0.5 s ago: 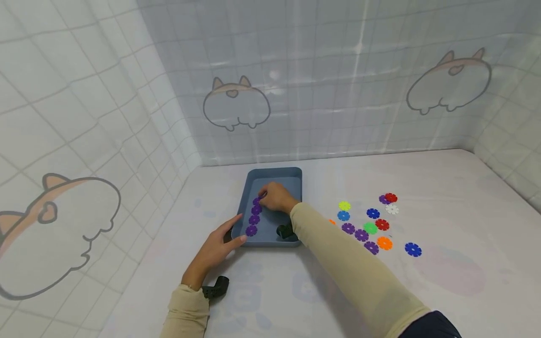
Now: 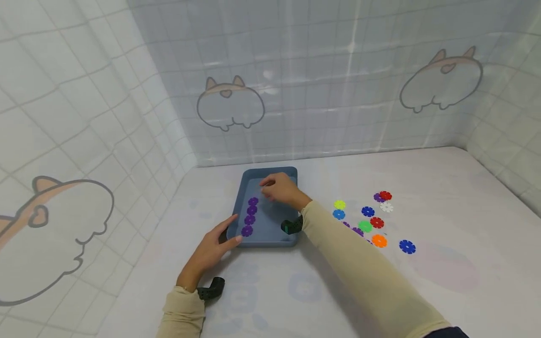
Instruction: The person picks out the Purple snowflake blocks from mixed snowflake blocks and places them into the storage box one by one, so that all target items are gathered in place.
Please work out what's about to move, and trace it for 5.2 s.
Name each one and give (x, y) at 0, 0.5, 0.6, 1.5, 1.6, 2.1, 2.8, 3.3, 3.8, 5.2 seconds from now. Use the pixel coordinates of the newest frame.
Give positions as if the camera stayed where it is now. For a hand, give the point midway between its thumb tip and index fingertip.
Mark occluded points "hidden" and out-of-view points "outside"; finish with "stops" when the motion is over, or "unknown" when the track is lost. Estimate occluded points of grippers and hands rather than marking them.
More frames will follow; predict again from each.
right hand: (252, 189) (281, 183) (289, 183) (331, 210) (333, 212) (336, 219) (337, 227) (337, 226) (337, 227) (338, 220)

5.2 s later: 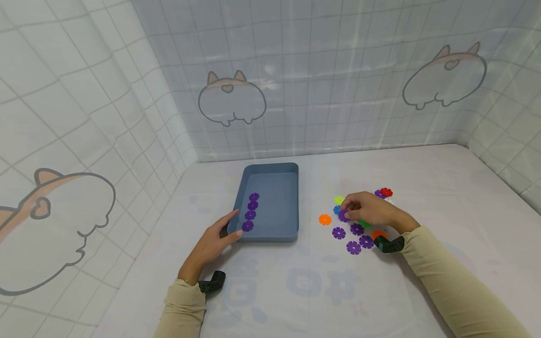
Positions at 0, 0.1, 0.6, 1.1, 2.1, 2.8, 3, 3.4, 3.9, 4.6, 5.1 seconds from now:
purple snowflake block: (344, 216) (344, 216) (344, 213) (345, 210) (338, 200) (314, 195) (305, 193) (293, 191) (285, 189) (269, 186) (263, 186)
right hand: (339, 217) (339, 216) (339, 212) (339, 209) (332, 199) (306, 192) (299, 191) (286, 190) (278, 189) (261, 186) (255, 186)

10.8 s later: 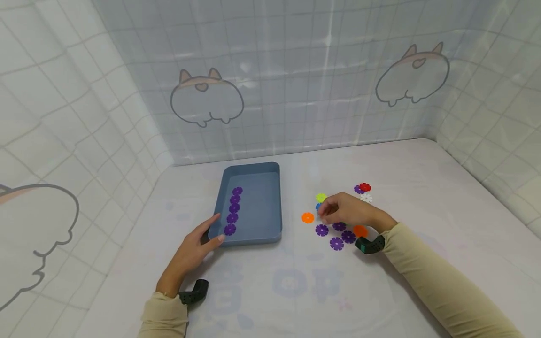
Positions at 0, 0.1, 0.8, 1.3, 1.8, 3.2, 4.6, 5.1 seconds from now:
purple snowflake block: (321, 230) (321, 230) (321, 229) (322, 229) (322, 229) (323, 223) (318, 214) (309, 204)
right hand: (315, 221) (315, 223) (314, 231) (314, 233) (315, 232) (316, 220) (311, 212) (303, 204)

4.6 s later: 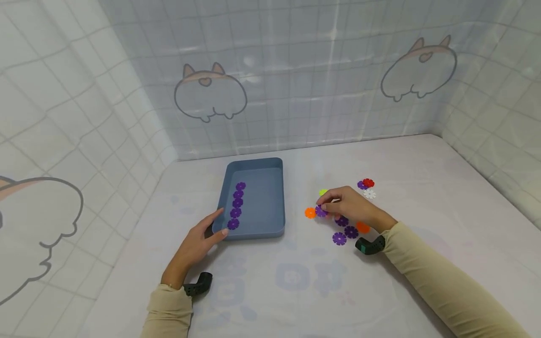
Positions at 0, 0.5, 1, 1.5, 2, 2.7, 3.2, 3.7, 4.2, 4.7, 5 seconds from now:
purple snowflake block: (321, 210) (312, 201) (298, 191) (285, 192) (277, 193) (268, 198) (261, 201) (255, 205) (252, 209) (248, 215) (247, 218)
right hand: (314, 208) (306, 200) (291, 190) (277, 192) (270, 193) (260, 196) (253, 202) (246, 206) (243, 210) (240, 216) (240, 219)

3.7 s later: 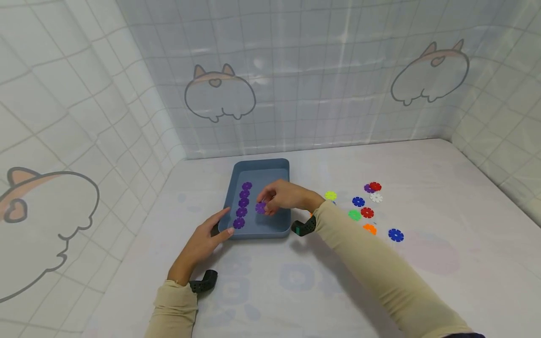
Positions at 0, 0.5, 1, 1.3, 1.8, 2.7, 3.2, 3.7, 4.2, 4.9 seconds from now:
purple snowflake block: (261, 207) (258, 211) (255, 217) (253, 220) (252, 221) stops
right hand: (253, 208) (249, 212) (246, 218) (246, 220) stops

